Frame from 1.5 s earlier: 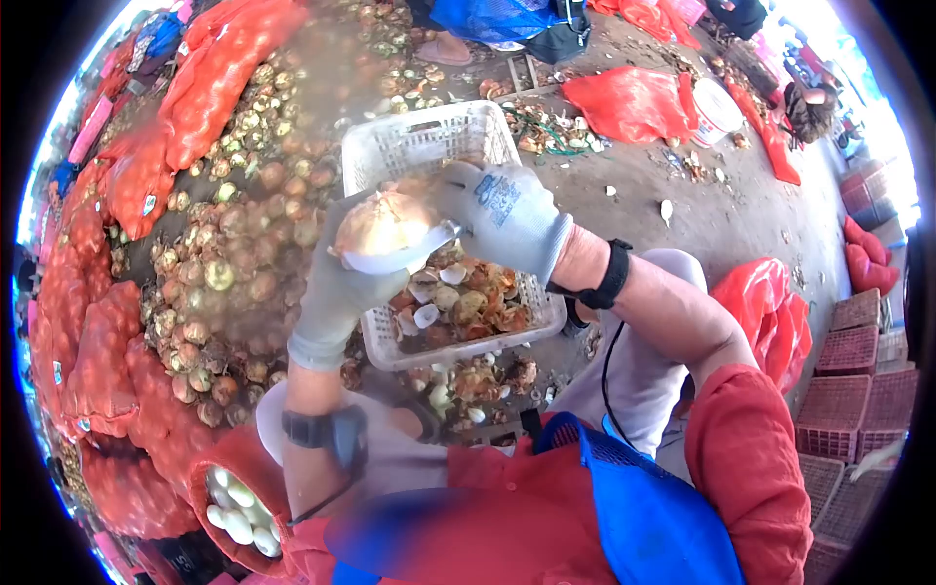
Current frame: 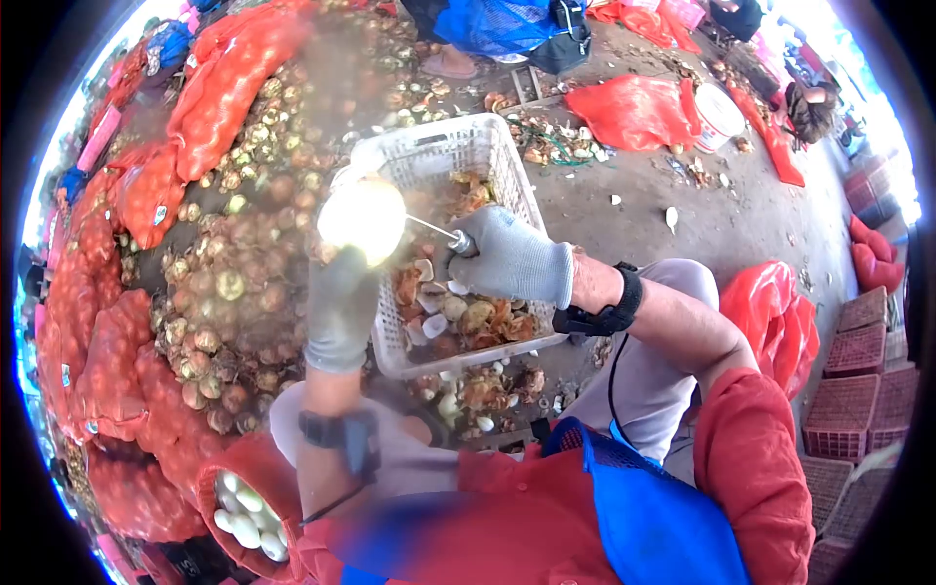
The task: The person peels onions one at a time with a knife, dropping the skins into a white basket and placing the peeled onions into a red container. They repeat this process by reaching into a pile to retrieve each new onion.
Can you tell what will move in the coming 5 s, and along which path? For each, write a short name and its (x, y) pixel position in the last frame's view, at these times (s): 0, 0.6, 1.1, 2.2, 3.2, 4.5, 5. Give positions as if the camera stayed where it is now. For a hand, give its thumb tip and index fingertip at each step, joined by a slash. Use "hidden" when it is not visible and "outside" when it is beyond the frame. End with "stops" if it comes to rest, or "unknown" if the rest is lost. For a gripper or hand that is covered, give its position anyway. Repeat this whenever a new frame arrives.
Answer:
curved knife: (443, 233) (390, 252) (392, 184) (408, 120) (415, 202) (451, 166) (447, 180)
onion: (363, 221) (364, 237) (357, 226) (372, 239) (361, 213) (394, 235) (367, 219)
left hand: (347, 248)/(368, 184) (368, 267)/(359, 195) (319, 278)/(347, 185) (316, 229)/(383, 200) (349, 223)/(346, 169) (390, 241)/(372, 194) (346, 239)/(366, 178)
right hand: (454, 260)/(450, 265) (428, 266)/(409, 188) (438, 222)/(382, 179) (441, 165)/(419, 116) (427, 220)/(417, 178) (453, 195)/(451, 165) (433, 233)/(428, 172)

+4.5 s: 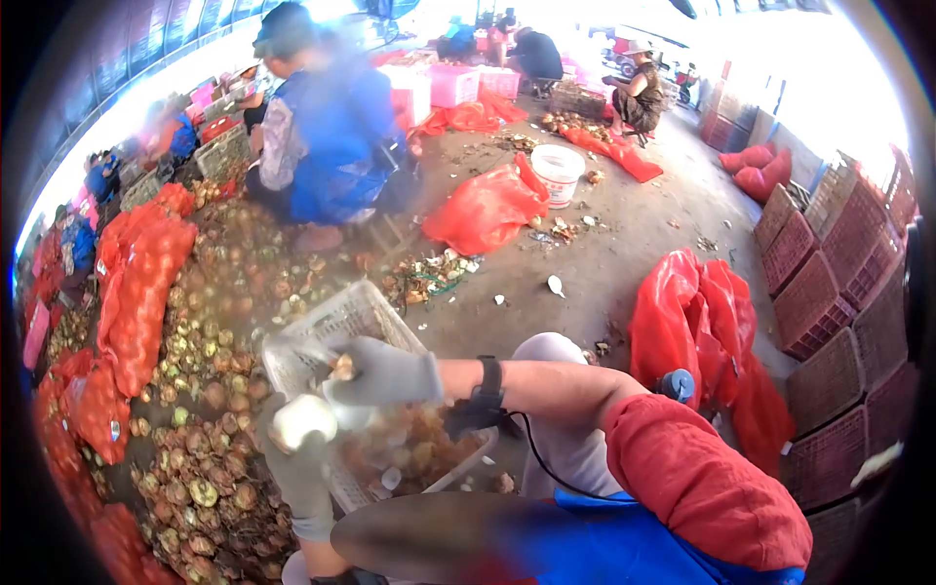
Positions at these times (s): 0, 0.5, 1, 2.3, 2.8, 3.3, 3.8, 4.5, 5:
curved knife: (325, 358) (323, 372) (327, 380) (330, 349) (333, 394) (352, 398) (344, 396) (318, 415) (335, 408)
onion: (306, 423) (281, 418) (318, 432) (222, 439) outside hidden hidden hidden hidden
large onion: hidden hidden hidden hidden hidden hidden hidden (212, 524) (285, 428)
left hand: (304, 429)/(279, 397) (272, 437)/(270, 387) (324, 444)/(293, 385) (229, 447)/(223, 409) outside (298, 548)/(291, 546) (325, 547)/(307, 547) (222, 538)/(223, 508) (233, 437)/(268, 392)
right hand: (333, 380)/(326, 356) (329, 414)/(310, 369) (344, 398)/(323, 373) (357, 388)/(337, 377) (354, 414)/(346, 402) (362, 415)/(355, 405) (358, 414)/(347, 406) (337, 432)/(316, 408) (346, 427)/(346, 422)

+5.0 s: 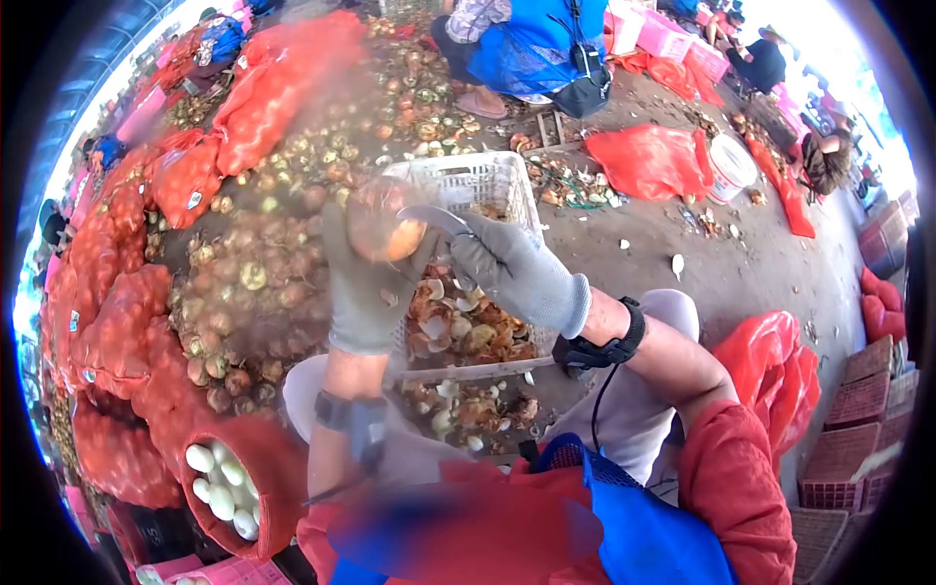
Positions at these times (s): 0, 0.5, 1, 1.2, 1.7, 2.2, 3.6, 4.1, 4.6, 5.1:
curved knife: (450, 224) (432, 243) (444, 267) (437, 281) (470, 199) (485, 178) (491, 195) (461, 268) (413, 253) (414, 243)
large onion: (385, 219) (393, 243) (411, 244) (389, 232) (413, 214) (394, 231) (443, 300) (391, 244) (379, 246) (388, 254)
left hand: (325, 202)/(387, 180) (347, 226)/(387, 210) (374, 228)/(405, 216) (387, 214)/(374, 196) (358, 232)/(363, 180) (415, 250)/(384, 194) (451, 310)/(448, 247) (383, 263)/(387, 213) (346, 270)/(379, 205) (371, 280)/(384, 219)
right hand: (452, 246)/(451, 245) (439, 259)/(432, 249) (429, 269)/(424, 293) (435, 262)/(430, 288) (444, 221)/(435, 216) (460, 210)/(457, 205) (502, 215)/(502, 204) (475, 293)/(460, 299) (433, 261)/(427, 193) (439, 258)/(417, 202)

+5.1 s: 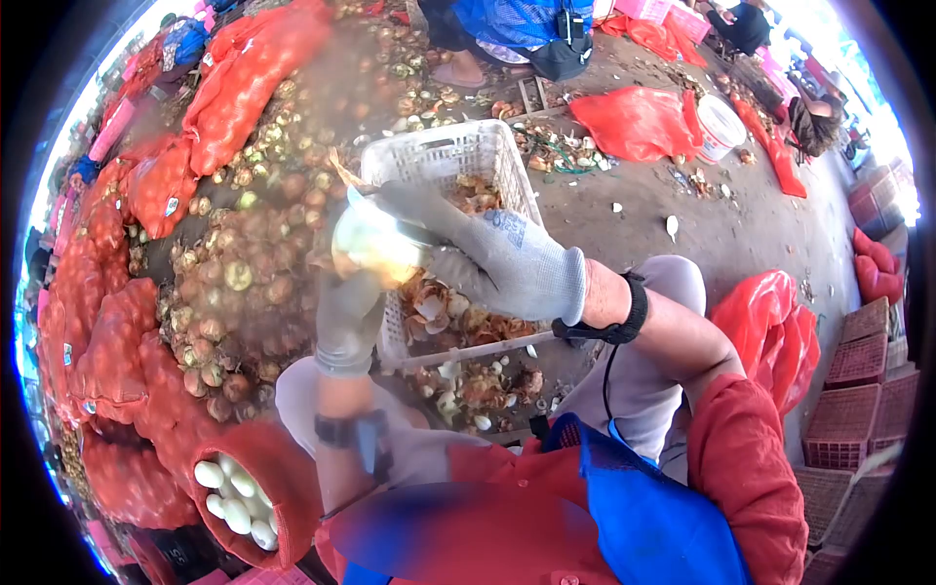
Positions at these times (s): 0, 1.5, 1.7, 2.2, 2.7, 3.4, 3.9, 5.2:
curved knife: (405, 228) hidden (446, 150) (380, 229) (418, 163) (419, 162) (388, 181) (424, 177)
large onion: (376, 243) (382, 222) (384, 226) (343, 221) (380, 222) (351, 210) (364, 213) (382, 252)
left hand: (361, 275)/(368, 203) (341, 233)/(369, 195) (333, 226)/(377, 189) (302, 234)/(348, 189) (348, 230)/(379, 193) (312, 223)/(357, 177) (299, 247)/(368, 177) (365, 272)/(380, 203)
right hand: (435, 243)/(405, 182) (454, 226)/(411, 195) (460, 175)/(425, 172) (406, 242)/(403, 156) (442, 183)/(413, 148) (440, 203)/(445, 131) (429, 226)/(390, 176) (441, 204)/(427, 172)

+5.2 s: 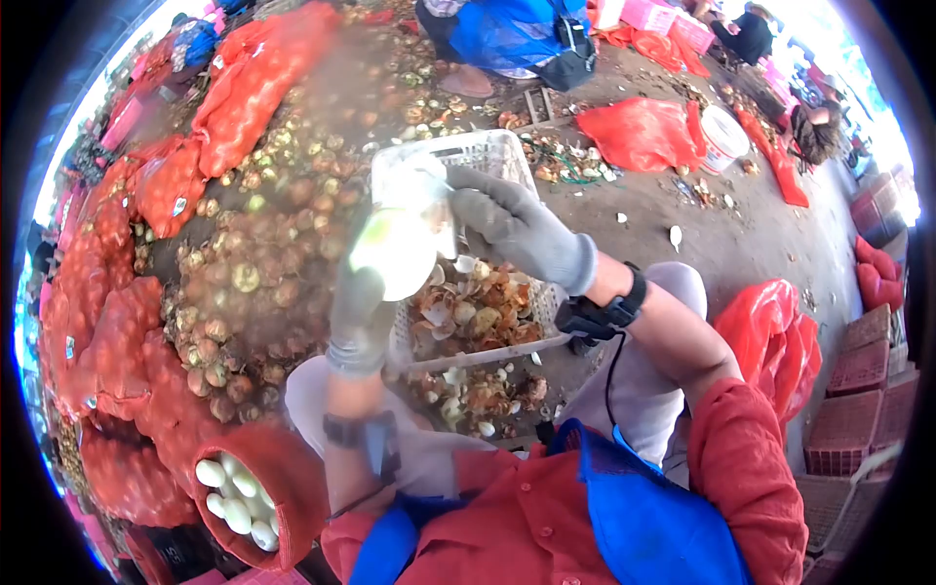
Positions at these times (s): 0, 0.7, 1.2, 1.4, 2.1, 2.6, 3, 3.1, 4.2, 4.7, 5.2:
curved knife: (437, 183) (472, 137) (457, 220) (480, 195) (518, 189) (449, 265) (490, 193) (481, 202) (520, 210) (416, 402) (482, 426)
large onion: (395, 253) (401, 236) (418, 247) (416, 247) (375, 230) (418, 240) (418, 263) (412, 255) (237, 305) (296, 341) (378, 349)
left hand: (380, 271)/(393, 207) (410, 262)/(403, 199) (456, 260)/(391, 195) (458, 260)/(390, 200) (346, 255)/(377, 194) (455, 257)/(386, 182) (463, 289)/(377, 183) (446, 280)/(365, 191) (204, 371)/(197, 330) (321, 411)/(217, 369) (433, 444)/(310, 388)
right hand: (453, 208)/(439, 178) (483, 177)/(488, 155) (461, 265)/(467, 173) (474, 251)/(469, 176) (530, 197)/(527, 169) (488, 260)/(472, 242) (520, 200)/(514, 193) (510, 213)/(501, 205) (510, 222)/(495, 223) (399, 433)/(376, 407) (486, 447)/(469, 429)

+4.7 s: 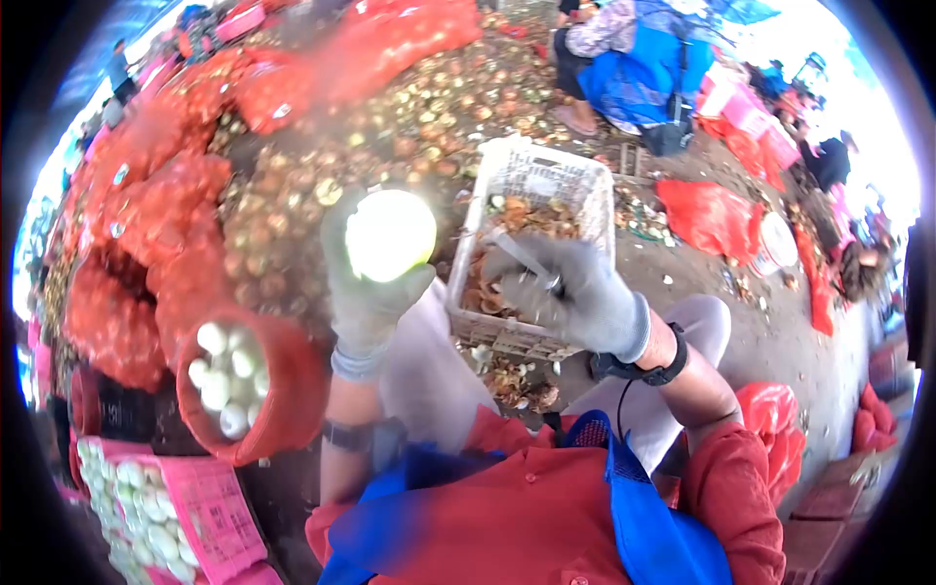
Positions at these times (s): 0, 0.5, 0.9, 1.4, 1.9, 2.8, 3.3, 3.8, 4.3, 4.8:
curved knife: (532, 265) (555, 325) (542, 303) (592, 244) (634, 236) (483, 200) (555, 183) (534, 204) (526, 200) (547, 181)
large onion: (390, 234) (477, 261) (512, 259) (532, 258) (518, 265) (445, 257) (212, 320) (239, 362) stops
left hand: (426, 265)/(355, 190) (521, 315)/(479, 206) (527, 290)/(528, 226) (575, 300)/(544, 206) (535, 269)/(548, 232) (390, 240)/(438, 214) (188, 348)/(212, 290) (381, 350)/(358, 337) (401, 400)/(390, 385) (377, 228)/(381, 223)
right hand: (508, 286)/(494, 264) (554, 342)/(541, 328) (528, 339)/(516, 339) (577, 267)/(565, 249) (624, 240)/(622, 263) (453, 251)/(449, 227) (540, 211)/(530, 186) (523, 225)/(525, 217) (515, 222)/(515, 214) (541, 208)/(534, 199)

